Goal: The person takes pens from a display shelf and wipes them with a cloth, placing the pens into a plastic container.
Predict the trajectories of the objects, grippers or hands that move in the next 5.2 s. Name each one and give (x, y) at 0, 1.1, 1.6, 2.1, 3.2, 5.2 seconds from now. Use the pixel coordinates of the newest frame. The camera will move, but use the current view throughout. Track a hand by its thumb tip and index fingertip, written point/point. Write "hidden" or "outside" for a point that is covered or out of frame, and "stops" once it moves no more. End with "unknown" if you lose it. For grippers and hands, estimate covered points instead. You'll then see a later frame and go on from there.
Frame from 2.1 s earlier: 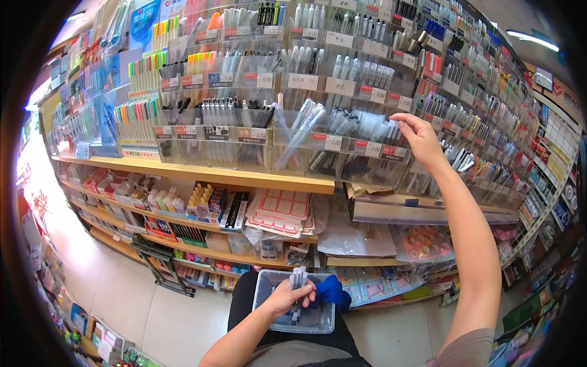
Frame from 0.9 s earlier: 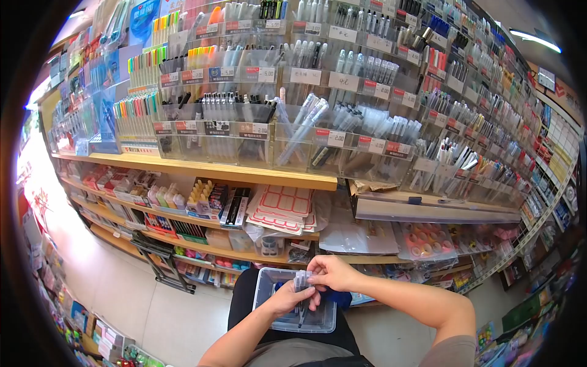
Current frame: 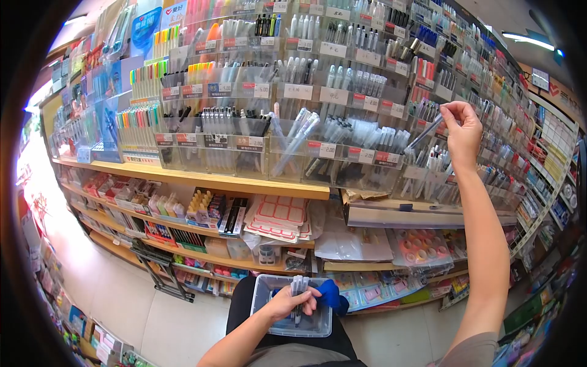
clear gel pen with black ink: (425, 133) (397, 135) (397, 133) (395, 137) (400, 139) (397, 141)
right hand: (444, 106)/(446, 108) (405, 119)/(402, 111) (406, 113)/(403, 107) (398, 123)/(396, 115) (407, 123)/(408, 120) (402, 125)/(402, 123)

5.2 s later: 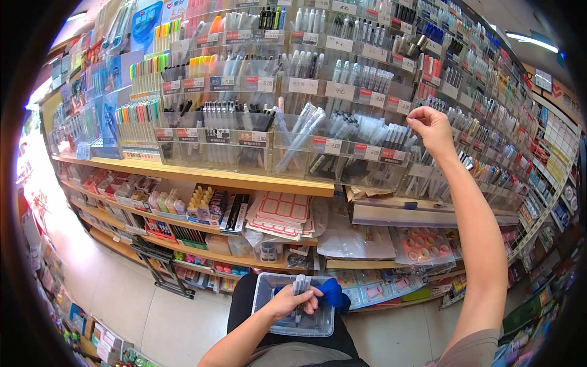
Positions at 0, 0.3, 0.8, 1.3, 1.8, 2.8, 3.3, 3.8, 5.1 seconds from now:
clear gel pen with black ink: (404, 137) (404, 137) (404, 138) (403, 138) hidden hidden hidden (401, 136) (391, 134)
right hand: (409, 120)/(409, 118) (408, 121)/(408, 119) (409, 122)/(409, 119) (408, 122)/(409, 120) (410, 128)/(410, 129) (417, 124)/(416, 119) (417, 123)/(416, 119) (408, 124)/(407, 121) (396, 121)/(392, 120)

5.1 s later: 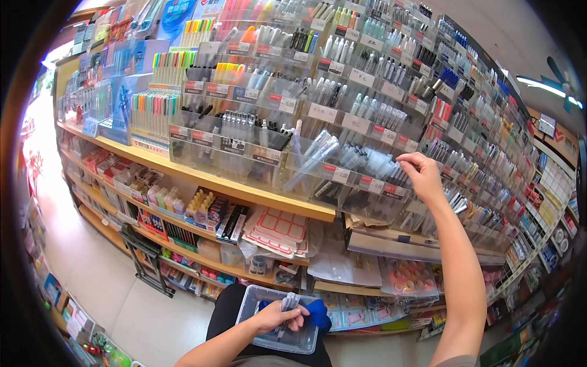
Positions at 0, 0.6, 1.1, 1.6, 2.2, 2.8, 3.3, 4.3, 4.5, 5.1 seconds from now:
right hand: (403, 162)/(399, 159) (398, 163)/(396, 163) (397, 161)/(397, 163) (417, 172)/(413, 166) (416, 169)/(415, 164) (398, 165)/(398, 163) (397, 166)/(397, 164) (407, 165)/(407, 156) (377, 201)/(377, 200) (344, 257)/(345, 260)

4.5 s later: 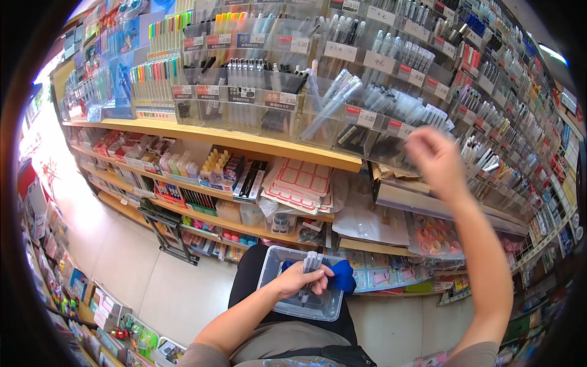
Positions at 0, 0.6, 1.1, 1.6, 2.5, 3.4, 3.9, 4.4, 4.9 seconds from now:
clear gel pen with black ink: hidden (353, 234) (473, 116) (454, 117) (469, 115) (443, 127) (444, 127) (441, 129) (446, 125)
right hand: (410, 147)/(410, 146) (373, 213)/(373, 217) (502, 102)/(500, 111) (458, 100)/(465, 111) (490, 80)/(494, 98) (448, 105)/(449, 112) (449, 103)/(447, 111) (446, 108)/(448, 122) (454, 105)/(452, 112)

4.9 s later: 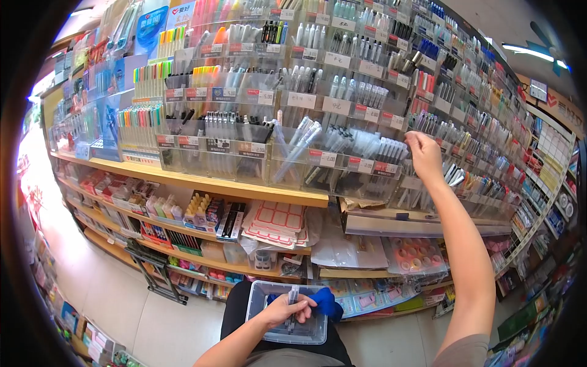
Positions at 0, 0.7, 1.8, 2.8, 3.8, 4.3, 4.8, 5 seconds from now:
small bunch of clear gel pens: (292, 306) (292, 306) (399, 141) hidden hidden hidden hidden hidden
left hand: (308, 302)/(315, 305) (310, 310)/(310, 310) (307, 341)/(306, 328) stops
right hand: (407, 134)/(408, 140) (295, 299)/(298, 293) (399, 127)/(406, 128) (375, 134)/(371, 127) (347, 130)/(346, 126) (348, 130)/(354, 127) (346, 127)/(355, 130) (348, 122)/(357, 125)

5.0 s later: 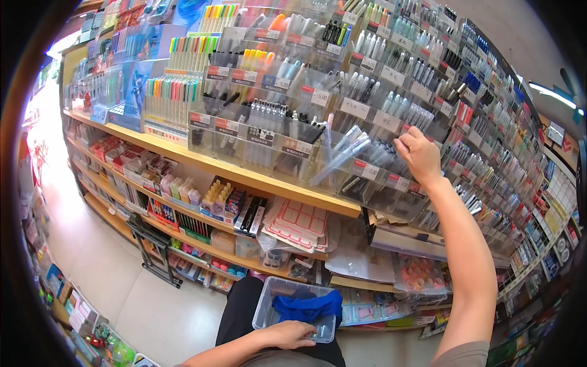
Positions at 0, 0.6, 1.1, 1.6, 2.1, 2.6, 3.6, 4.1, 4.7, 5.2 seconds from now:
handful of clear-capped black pens: (396, 152) (397, 153) (402, 151) (414, 138) (312, 302) (305, 314) hidden hidden hidden hidden
handful of clear-capped black pens: hidden hidden hidden hidden hidden hidden (395, 163) (397, 158) (411, 145) (422, 130)
left hand: (314, 344)/(314, 333) (316, 344)/(315, 333) (315, 342)/(314, 331) (317, 336)/(316, 328) (307, 311)/(301, 291) (306, 325)/(302, 318) (314, 339)/(308, 333) (315, 340)/(309, 332) (314, 340)/(307, 333) (316, 331)/(309, 325)
right hand: (398, 140)/(404, 145) (398, 138)/(406, 144) (409, 122)/(415, 133) (430, 100)/(435, 112) (315, 277)/(321, 277) (330, 263)/(336, 262) (398, 152)/(411, 149) (401, 149)/(411, 148) (422, 122)/(429, 125) (435, 100)/(442, 105)

